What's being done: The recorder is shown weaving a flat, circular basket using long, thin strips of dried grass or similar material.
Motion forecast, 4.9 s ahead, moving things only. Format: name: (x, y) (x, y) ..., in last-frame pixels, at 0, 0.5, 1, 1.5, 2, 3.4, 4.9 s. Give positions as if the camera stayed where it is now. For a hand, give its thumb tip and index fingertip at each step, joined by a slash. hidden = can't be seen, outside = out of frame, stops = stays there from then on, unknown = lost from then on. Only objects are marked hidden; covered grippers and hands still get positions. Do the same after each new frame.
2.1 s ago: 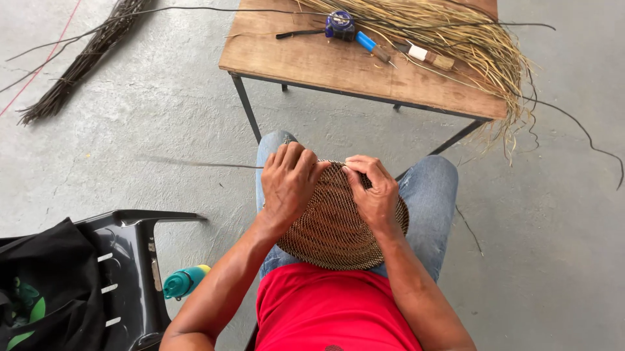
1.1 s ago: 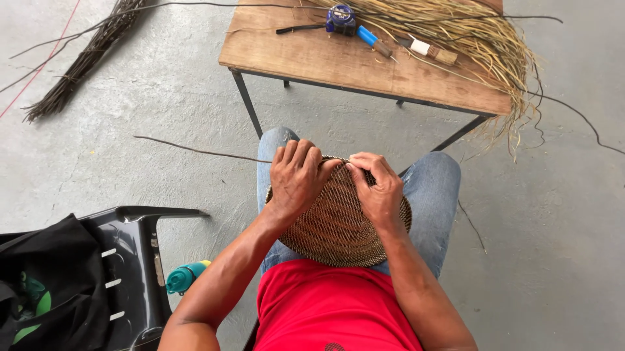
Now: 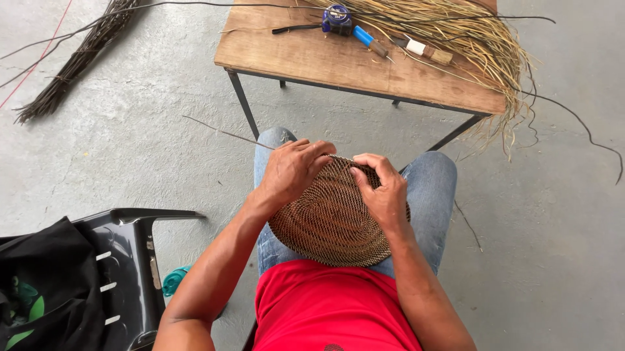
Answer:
left hand: (331, 160)/(329, 150) (331, 161)/(331, 153) (323, 163)/(323, 154) (321, 161)/(322, 155) stops
right hand: (353, 168)/(360, 159) (354, 165)/(359, 160) (344, 163)/(346, 162) (358, 137)/(359, 127) (347, 147)/(347, 141) (348, 147)/(342, 148) (338, 156)/(342, 154)

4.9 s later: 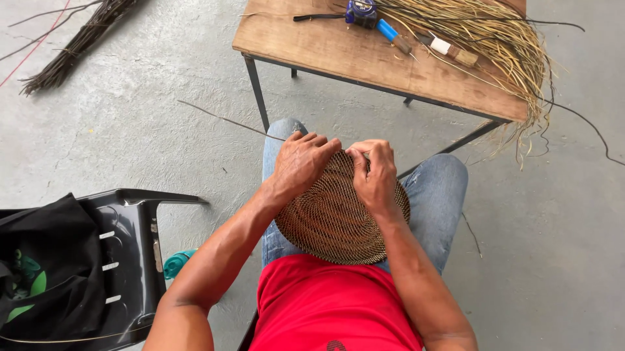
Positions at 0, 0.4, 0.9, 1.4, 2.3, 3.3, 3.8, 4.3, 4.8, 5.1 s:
left hand: (329, 155)/(334, 147) (333, 156)/(340, 147) (331, 154)/(338, 147) (332, 155)/(339, 148) (329, 156)/(345, 144) (334, 154)/(329, 148) (334, 156)/(331, 152) (342, 156)/(332, 148) (332, 153)/(333, 144) (332, 155)/(343, 129)
right hand: (351, 150)/(355, 149) (360, 131)/(377, 112) (355, 136)/(356, 130) (360, 137)/(359, 135) (351, 148)/(346, 143) (335, 173)/(344, 161) (349, 147)/(354, 147) (345, 138)/(347, 129) (349, 141)/(349, 135) (345, 144)/(345, 139)

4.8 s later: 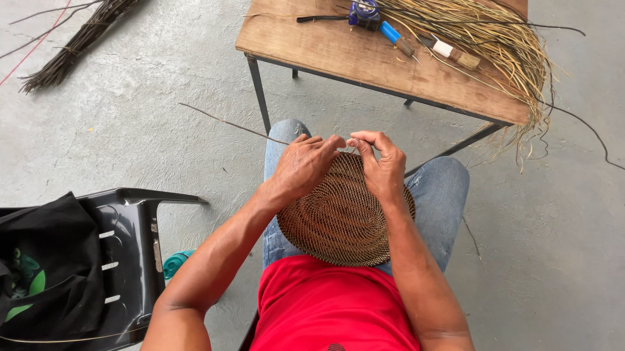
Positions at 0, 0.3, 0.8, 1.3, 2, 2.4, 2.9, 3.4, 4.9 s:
left hand: (335, 154)/(337, 144) (336, 155)/(347, 130) (330, 159)/(349, 141) (330, 147)/(328, 143) (337, 157)/(333, 151) (341, 156)/(331, 151) (333, 156)/(336, 142) (329, 161)/(344, 139) (330, 153)/(340, 137)
right hand: (353, 141)/(353, 135) (349, 145)/(348, 140) (349, 164)/(351, 154) (334, 191)/(334, 187) (353, 146)/(357, 146) (341, 144)/(340, 130) (348, 145)/(348, 137) (345, 148)/(346, 141) (334, 161)/(339, 159)

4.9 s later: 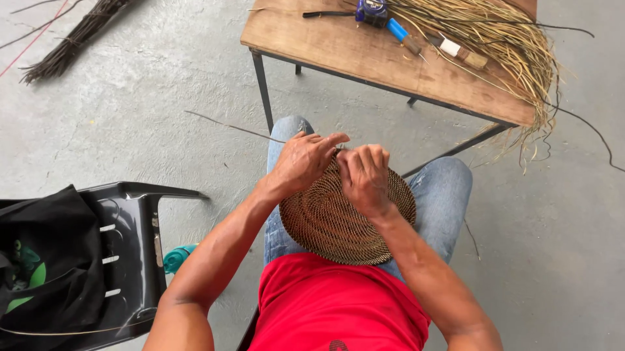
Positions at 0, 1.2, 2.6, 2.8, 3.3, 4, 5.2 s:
oval woven basket: (347, 208) (347, 199) (354, 175) (359, 178) (359, 176) (364, 186) (355, 207)
long dark weaving strand: (234, 128) hidden (403, 103) (409, 76) (408, 64) (390, 86) (231, 106)
left hand: (335, 151)/(344, 135) (342, 143)/(355, 118) (285, 132)/(308, 122) (291, 138)/(320, 127) (307, 149)/(315, 132) (306, 176)/(314, 158) (348, 154)/(339, 149)
right hand: (338, 159)/(343, 157) (380, 175)/(385, 163) (407, 199)/(403, 180) (407, 201)/(404, 182) (410, 202)/(409, 182) (421, 161)/(425, 154) (358, 158)/(365, 154)

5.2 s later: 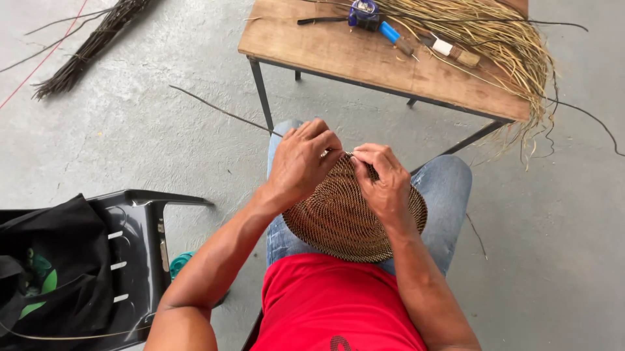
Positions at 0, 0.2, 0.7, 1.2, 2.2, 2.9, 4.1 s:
long dark weaving strand: (225, 112) (215, 128) (217, 140) (235, 128) (242, 128) (223, 126) (244, 128)
left hand: (342, 154)/(333, 150) (343, 159)/(335, 156) (342, 160)/(337, 156) (340, 155)/(345, 145) (359, 161)/(347, 155) (345, 157)/(343, 136) (343, 159)/(349, 150)
right hand: (353, 159)/(359, 154) (352, 159)/(358, 154) (352, 157)/(360, 154) (343, 167)/(353, 148) (362, 151)/(365, 143) (357, 159)/(361, 153) (355, 146)/(357, 146)

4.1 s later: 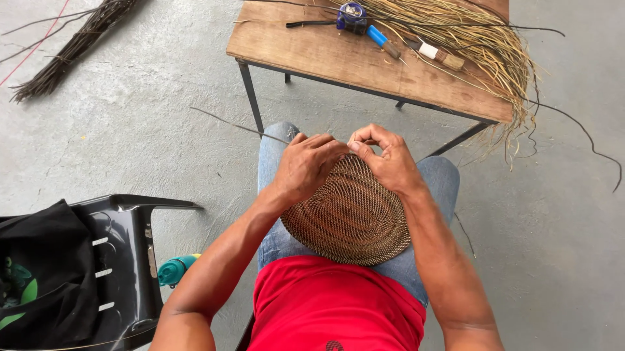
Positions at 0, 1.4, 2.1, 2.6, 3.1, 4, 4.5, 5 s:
oval woven basket: (344, 208) (344, 212) (343, 214) (343, 214) (339, 211) (341, 223) stops
blue-handled awl: (384, 42) (379, 119) (371, 122) (364, 125) (390, 78) (385, 47) stops
knife with white-banded wooden handle: (435, 54) (435, 54) (435, 54) (435, 54) (435, 54) (434, 55) (444, 59) (521, 84)
long dark weaving strand: (238, 127) (223, 141) (221, 144) (220, 144) (218, 147) (237, 159) (238, 156) (237, 154)
left hand: (338, 159)/(344, 150) (330, 169)/(333, 160) (327, 172)/(333, 160) (326, 173)/(333, 157) (319, 163)/(322, 155) (317, 163)/(318, 163) (320, 166)/(319, 165) (319, 164)/(316, 158)
right hand: (350, 146)/(352, 146) (369, 134)/(364, 128) (368, 136)/(359, 122) (360, 140)/(352, 128) (383, 91)/(377, 81) (443, 56)/(444, 50) (442, 68)/(442, 52) (498, 82)/(506, 80)

